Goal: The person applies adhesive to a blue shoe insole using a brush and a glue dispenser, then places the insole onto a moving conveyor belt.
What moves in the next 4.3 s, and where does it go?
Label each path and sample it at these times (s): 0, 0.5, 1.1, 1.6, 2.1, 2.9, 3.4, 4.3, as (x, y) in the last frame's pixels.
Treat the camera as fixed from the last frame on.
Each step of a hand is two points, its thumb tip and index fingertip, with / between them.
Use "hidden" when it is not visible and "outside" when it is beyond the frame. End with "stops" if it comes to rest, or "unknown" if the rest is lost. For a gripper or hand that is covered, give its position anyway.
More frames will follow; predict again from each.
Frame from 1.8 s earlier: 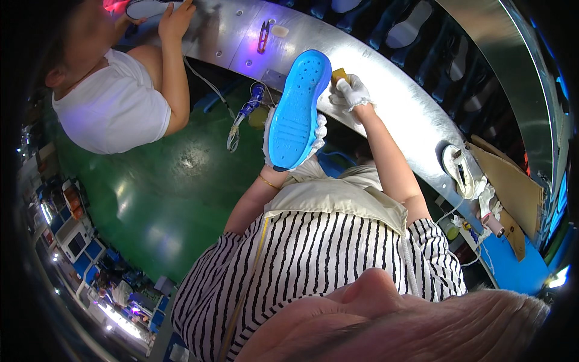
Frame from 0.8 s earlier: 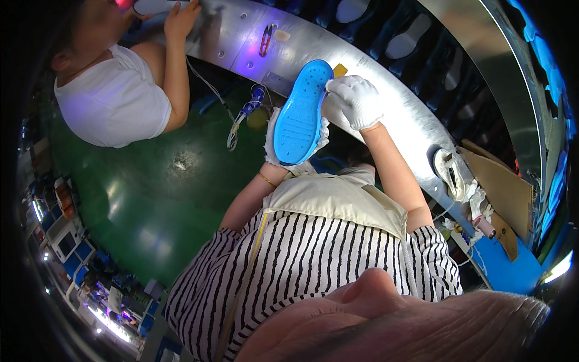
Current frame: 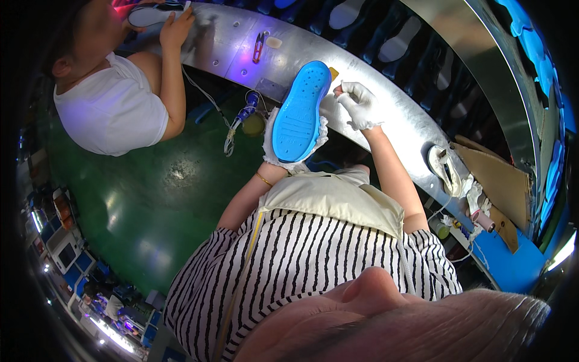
blue shoe sole: (301, 112) (300, 117) (289, 120) (273, 112) (347, 92) (435, 158) (436, 176) (425, 176)
small yellow sponge block: (333, 73) (333, 73) (333, 73) (317, 79) (375, 101) (487, 175) (487, 192) (475, 224)
left hand: (274, 107)/(321, 113) (274, 112)/(318, 118) (261, 121)/(297, 119) (246, 110)/(283, 111) (313, 48)/(370, 64) (460, 113)/(466, 136) (461, 141)/(461, 165) (448, 137)/(447, 158)
right hand: (339, 94)/(338, 92) (328, 100)/(327, 95) (308, 116)/(307, 110) (320, 79)/(319, 69) (358, 103)/(357, 97) (472, 154)/(467, 146) (476, 169)/(469, 161) (454, 187)/(450, 183)

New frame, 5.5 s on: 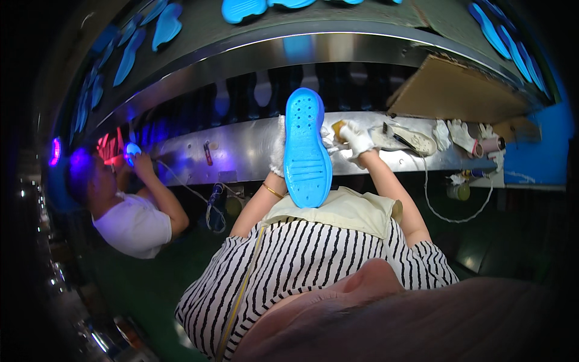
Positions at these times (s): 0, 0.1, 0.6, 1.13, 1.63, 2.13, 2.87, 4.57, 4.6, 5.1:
blue shoe sole: (306, 148) (286, 151) (211, 200) (308, 81) (302, 19) outside stops
blue shoe sole: outside outside outside outside outside outside (302, 30) (354, 127) (356, 126) (414, 138)
small yellow sponge block: (338, 129) (317, 139) (256, 157) stops
glue brush with feed hose: (399, 138) (399, 138) (399, 138) (399, 138) (399, 138) (399, 138) (394, 135) (435, 135) (437, 135) (464, 125)
left hand: (277, 120)/(312, 122) (251, 132)/(282, 126) (177, 200)/(204, 177) (266, 38)/(322, 38) outside (352, 2)/outside outside (332, 95)/(371, 105) (333, 94)/(372, 105) (399, 97)/(424, 100)
right hand: (340, 127)/(337, 123) (319, 142)/(319, 129) (260, 158)/(255, 148) (326, 157)/(327, 143) (402, 177)/(401, 170) (415, 161)/(409, 160) (392, 137)/(395, 132) (432, 137)/(434, 134) (434, 137)/(437, 134) (450, 120)/(454, 115)

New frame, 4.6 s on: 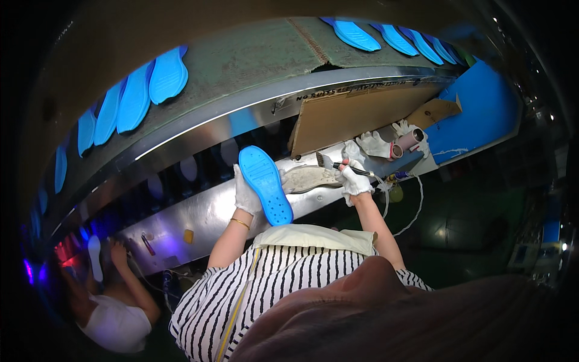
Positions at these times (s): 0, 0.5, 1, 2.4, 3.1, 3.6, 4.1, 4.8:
blue shoe sole: (265, 185) (328, 180) (317, 188) (321, 173) (332, 168) (332, 171) (339, 166) (361, 196)
glue brush with feed hose: (342, 167) (359, 158) (350, 171) (382, 205) (358, 215) (365, 208) (382, 201) (398, 185)
left hand: (235, 165)/(273, 161) (288, 155)/(317, 143) (279, 165)/(304, 150) (281, 183)/(338, 152) (309, 177)/(334, 150) (341, 147)/(333, 155) (347, 142)/(341, 149) (342, 173)/(360, 171)
right hand: (341, 166)/(344, 162) (345, 154)/(349, 147) (330, 171)/(335, 160) (360, 197)/(361, 194) (345, 212)/(343, 205) (352, 205)/(351, 202) (369, 196)/(370, 193) (376, 180)/(380, 173)

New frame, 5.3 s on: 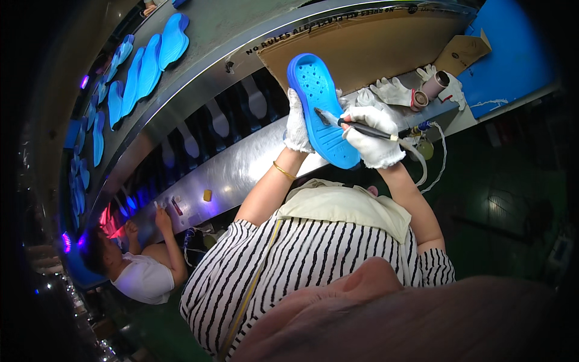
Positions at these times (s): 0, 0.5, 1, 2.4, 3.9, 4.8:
blue shoe sole: (322, 111) (318, 97) (297, 76) (346, 105) (327, 87) outside
glue brush with feed hose: (353, 125) (354, 117) (336, 144) (340, 134) (339, 128) (433, 179)
left hand: (288, 90)/(329, 85) (274, 100)/(324, 88) (262, 91)/(310, 71) (330, 83)/(339, 91) (292, 85)/(335, 85) (411, 80)/(403, 59)
right hand: (344, 129)/(347, 118) (349, 120)/(352, 113) (332, 145)/(333, 139) (338, 144)/(335, 138) (330, 124)/(333, 121) (436, 183)/(441, 181)

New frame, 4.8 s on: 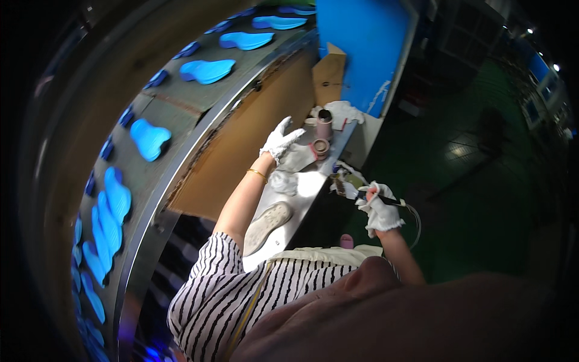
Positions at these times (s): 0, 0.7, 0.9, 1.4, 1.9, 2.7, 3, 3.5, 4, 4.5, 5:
glue brush with feed hose: (364, 194) (439, 216) (434, 211) (419, 194) (403, 194) (414, 191) (416, 189) (421, 193) (419, 200) (417, 206) (428, 216)
pink thermos bottle: (324, 126) (328, 125) (330, 122) (354, 121) (366, 269) (380, 292) (383, 287) (399, 283) (391, 272) (353, 121) (328, 123)
left hand: (301, 132)/(288, 119) (337, 130)/(324, 118) (335, 125)/(321, 114) (361, 134)/(354, 112) (347, 281)/(381, 228) (369, 261)/(414, 234) (378, 251)/(428, 222) (391, 244)/(441, 211) (387, 236)/(428, 204) (366, 151)/(358, 102) (339, 123)/(329, 116)
right hand: (369, 195)/(372, 190) (445, 221)/(442, 220) (443, 214)/(440, 213) (426, 198)/(426, 197) (414, 201)/(413, 200) (424, 199)/(421, 198) (423, 197)/(421, 196) (424, 199)/(422, 198) (427, 204)/(425, 202) (429, 209)/(427, 209) (438, 218)/(436, 218)

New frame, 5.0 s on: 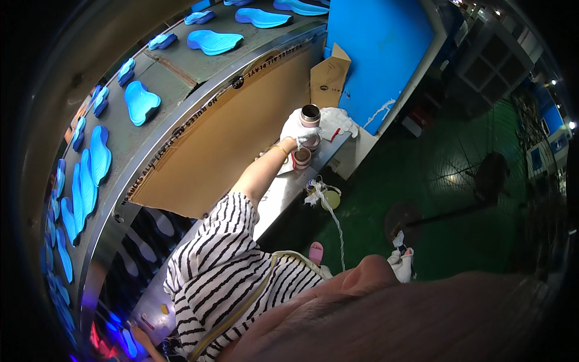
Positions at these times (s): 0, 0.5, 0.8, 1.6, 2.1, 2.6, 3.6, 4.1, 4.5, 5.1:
blue shoe sole: (214, 42) (214, 42) (214, 42) (214, 42) (214, 42) (207, 33) (206, 66) (137, 111) (78, 132) (108, 182)
glue brush with feed hose: (400, 245) (404, 230) (389, 214) (267, 202) (289, 211) (365, 228) (343, 214) (339, 222) (311, 217) (309, 219)
left hand: (321, 128)/(312, 118) (323, 136)/(313, 126) (286, 130)/(282, 100) (95, 192)/(86, 182) (148, 111)/(141, 75) (237, 28)/(228, 17) (186, 85)/(223, 63) (126, 154)/(131, 127) (86, 162)/(81, 144) (83, 197)/(124, 176)
right hand: (409, 250)/(408, 249) (408, 240)/(406, 239) (399, 223)/(397, 221) (273, 202)/(275, 197) (298, 213)/(302, 205) (373, 236)/(380, 229) (352, 220)/(359, 214) (349, 229)/(356, 222) (325, 221)/(331, 212) (321, 222)/(326, 217)

